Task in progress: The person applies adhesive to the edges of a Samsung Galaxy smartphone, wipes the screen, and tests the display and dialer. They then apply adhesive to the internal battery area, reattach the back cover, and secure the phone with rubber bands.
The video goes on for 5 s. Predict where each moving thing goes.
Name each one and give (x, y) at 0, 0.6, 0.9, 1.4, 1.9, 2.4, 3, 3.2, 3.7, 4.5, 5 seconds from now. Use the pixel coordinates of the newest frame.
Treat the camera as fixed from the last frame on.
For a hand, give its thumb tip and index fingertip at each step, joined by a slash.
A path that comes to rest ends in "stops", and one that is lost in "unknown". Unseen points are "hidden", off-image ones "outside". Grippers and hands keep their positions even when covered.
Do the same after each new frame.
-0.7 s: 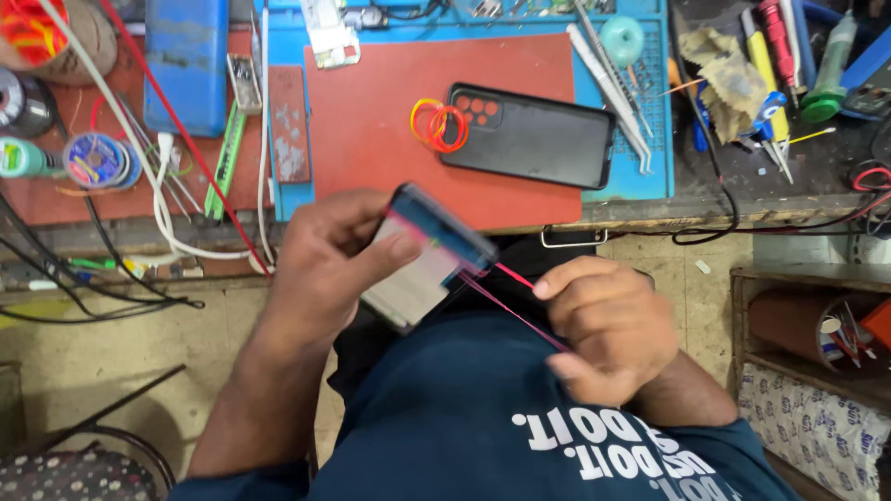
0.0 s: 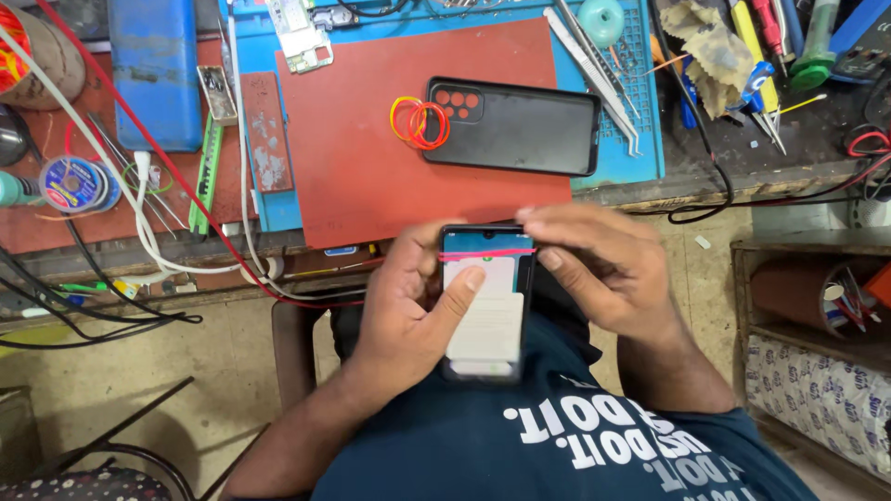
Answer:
Samsung smartphone: (484, 302) (490, 321) (486, 322) (396, 335) (345, 279) (382, 220) (458, 275) (459, 277) (484, 278) (399, 308) (442, 319)
pink rubber band: (486, 255) (486, 267) (486, 267) (342, 322) (364, 357) (405, 294) (445, 339) (437, 334) (421, 333) (387, 332) (416, 379)
orange rubber band: (427, 127) (427, 127) (427, 127) (427, 127) (431, 123) (463, 140) (507, 207) (508, 235) (467, 270) (495, 324) (450, 293)
left hand: (475, 276)/(461, 230) (429, 277)/(456, 230) (423, 274)/(450, 233) (373, 344)/(353, 285) (357, 304)/(342, 234) (414, 243)/(353, 159) (458, 299)/(446, 241) (457, 281)/(448, 238) (446, 298)/(447, 270) (389, 314)/(388, 289) (435, 304)/(438, 281)
right hand: (537, 253)/(531, 224) (537, 253)/(546, 214) (538, 254)/(547, 218) (462, 341)/(439, 273) (430, 142)/(442, 133) (477, 163)/(474, 151) (506, 259)/(513, 212) (494, 265)/(494, 240) (498, 302)/(489, 250) (548, 319)/(534, 306) (474, 137)/(476, 118)

